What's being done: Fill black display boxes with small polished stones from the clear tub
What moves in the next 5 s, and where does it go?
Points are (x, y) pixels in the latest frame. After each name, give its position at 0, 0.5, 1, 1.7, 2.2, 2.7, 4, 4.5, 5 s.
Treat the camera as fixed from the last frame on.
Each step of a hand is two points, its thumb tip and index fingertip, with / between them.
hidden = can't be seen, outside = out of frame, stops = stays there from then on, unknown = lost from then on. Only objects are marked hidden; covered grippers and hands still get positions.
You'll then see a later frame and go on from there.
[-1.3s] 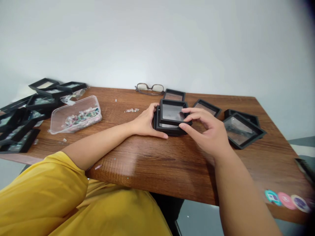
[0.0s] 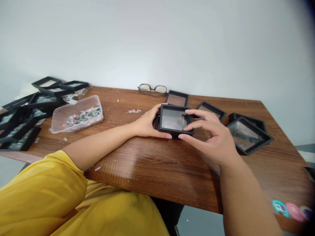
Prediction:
black display box: (212, 111) (207, 114) (198, 115) (181, 117) (182, 116) (180, 117) (184, 112) (220, 99) (228, 99)
black display box: (176, 120) (176, 120) (176, 120) (176, 120) (176, 120) (176, 120) (176, 120) (181, 113) (221, 105)
black display box: (172, 132) (173, 133) (173, 133) (161, 127) (161, 126) (159, 124) (166, 121) (177, 123) (186, 115)
left hand: (169, 141)/(170, 104) (169, 141)/(168, 101) (169, 141)/(169, 104) (168, 143)/(169, 105) (169, 144)/(168, 99) (169, 147)/(170, 103) (173, 134)/(167, 101) (169, 143)/(165, 96) (172, 126)/(160, 101)
right hand: (180, 134)/(185, 131) (195, 124)/(200, 117) unknown

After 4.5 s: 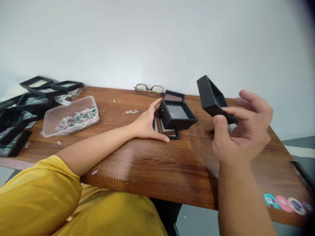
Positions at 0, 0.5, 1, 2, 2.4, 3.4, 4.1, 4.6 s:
black display box: (216, 100) (223, 99) (185, 110) (132, 117) (130, 115) (130, 106) (127, 103) (129, 106)
black display box: (178, 113) (218, 106) stops
black display box: (175, 123) (199, 106) stops
left hand: (167, 144)/(162, 96) (169, 126)/(157, 101) (165, 121)/(165, 104) (136, 130)/(119, 133) (143, 139)/(127, 133) (139, 134)/(134, 129) (135, 129)/(121, 133) (136, 128)/(126, 131)
right hand: (214, 117)/(219, 108) (218, 115)/(226, 107) (191, 124)/(193, 120) (133, 122)/(148, 105) (123, 119)/(128, 94) (123, 119)/(127, 92) (124, 123)/(126, 93) (130, 122)/(127, 94)

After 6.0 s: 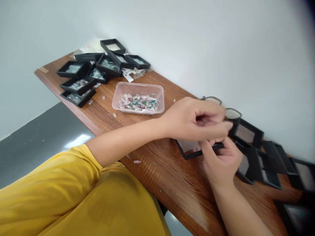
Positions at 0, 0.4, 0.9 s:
black display box: (199, 144) (196, 136) (196, 132)
left hand: (230, 123)/(198, 128) (206, 136)/(198, 136) (211, 146)/(206, 132)
right hand: (198, 138)/(205, 147) (201, 138)/(207, 149) (207, 134)/(215, 150)

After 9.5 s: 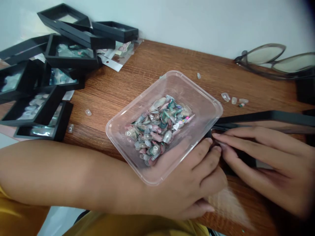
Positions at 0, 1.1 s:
right hand: (227, 149)/(216, 137) (238, 156)/(222, 148)

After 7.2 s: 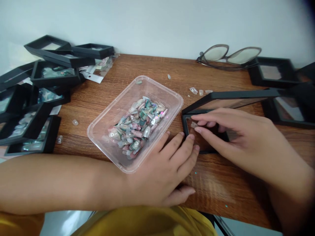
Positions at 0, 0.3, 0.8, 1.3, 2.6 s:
left hand: (195, 188)/(196, 147) (195, 189)/(197, 146) (216, 216)/(201, 198) (153, 109)/(150, 107) unknown
right hand: (202, 126)/(191, 120) (196, 124)/(188, 114) (194, 122)/(192, 115) (195, 128)/(191, 123) (262, 127)/(241, 125)

